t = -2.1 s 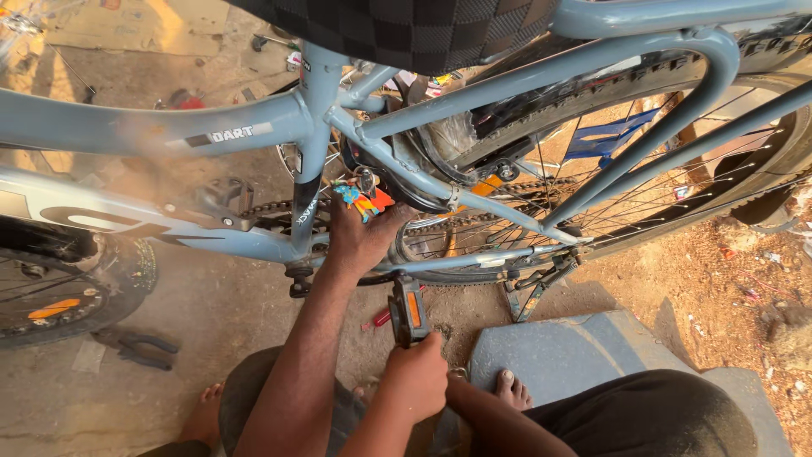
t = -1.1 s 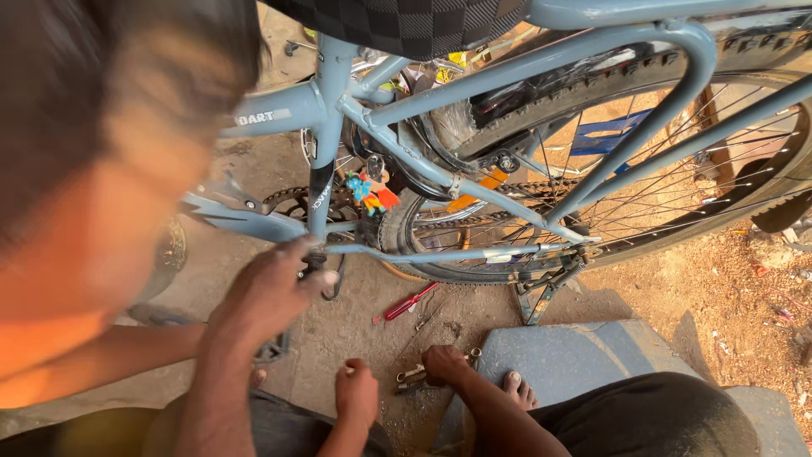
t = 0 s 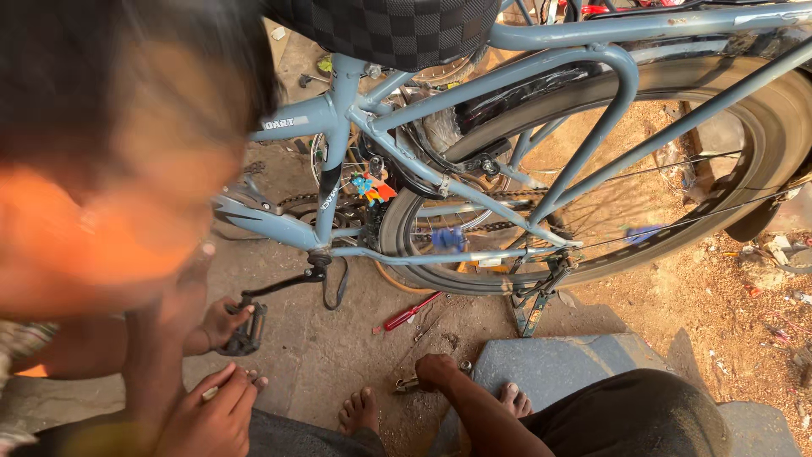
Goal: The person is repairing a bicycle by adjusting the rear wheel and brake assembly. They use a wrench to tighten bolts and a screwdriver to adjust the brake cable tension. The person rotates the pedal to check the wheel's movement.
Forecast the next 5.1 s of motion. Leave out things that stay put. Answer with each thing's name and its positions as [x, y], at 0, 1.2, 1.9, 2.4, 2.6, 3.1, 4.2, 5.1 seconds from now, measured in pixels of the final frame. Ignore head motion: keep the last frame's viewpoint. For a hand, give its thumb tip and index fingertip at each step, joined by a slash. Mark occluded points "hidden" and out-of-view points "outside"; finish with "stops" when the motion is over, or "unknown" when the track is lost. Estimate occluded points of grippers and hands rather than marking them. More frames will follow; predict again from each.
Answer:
light blue bicycle: [391, 146] [391, 146] [391, 146] [391, 146] [391, 146] [376, 150] [373, 172] [384, 196]
left hand: [244, 382]/[233, 375] [337, 268]/[319, 252] [354, 274]/[332, 247] [361, 241]/[342, 215] [374, 227]/[343, 195] [405, 209]/[375, 188] [405, 214]/[405, 203] [416, 239]/[410, 221]
right hand: [427, 385]/[426, 378] [425, 407]/[426, 391] [423, 417]/[425, 400] [425, 403]/[427, 399] [420, 402]/[427, 399] [412, 391]/[419, 389] [421, 292]/[417, 270] [445, 362]/[442, 355]

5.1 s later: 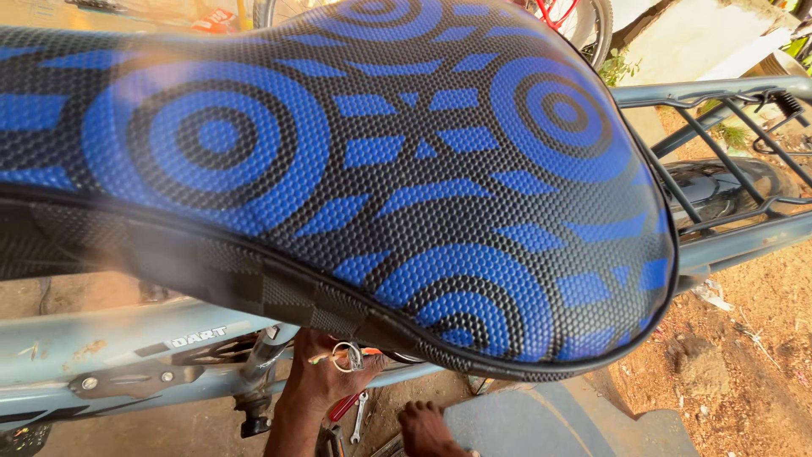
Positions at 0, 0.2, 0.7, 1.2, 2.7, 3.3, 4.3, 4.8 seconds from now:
light blue bicycle: [343, 317] [335, 312] [320, 342] [333, 317] [360, 314] stops
red screwdriver: [344, 406] [344, 406] [379, 410] [395, 422] [540, 442] [504, 435] [503, 426] [459, 415]
left hand: [387, 357]/[376, 335] [381, 351]/[371, 330] [367, 350]/[351, 327] [379, 337]/[358, 305] [396, 344]/[373, 297] [397, 345]/[376, 304] [386, 344]/[366, 294] [387, 344]/[366, 295]
right hand: [408, 429]/[403, 420] [365, 424]/[353, 393] outside/[360, 440] [405, 433]/[409, 415] outside/[514, 449] outside/[474, 445] outside outside/[429, 445]

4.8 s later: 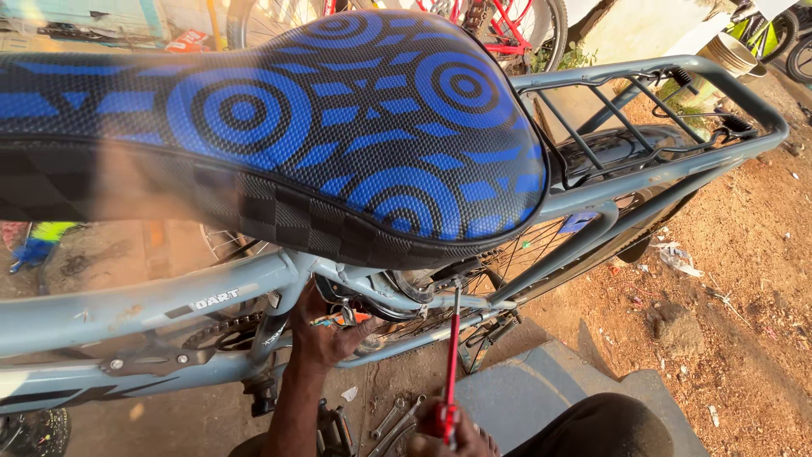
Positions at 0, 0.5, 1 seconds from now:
red screwdriver: [450, 377] [493, 371] [549, 354]
right hand: [420, 443]/[428, 414] [492, 430]/[484, 395] [556, 389]/[543, 359]

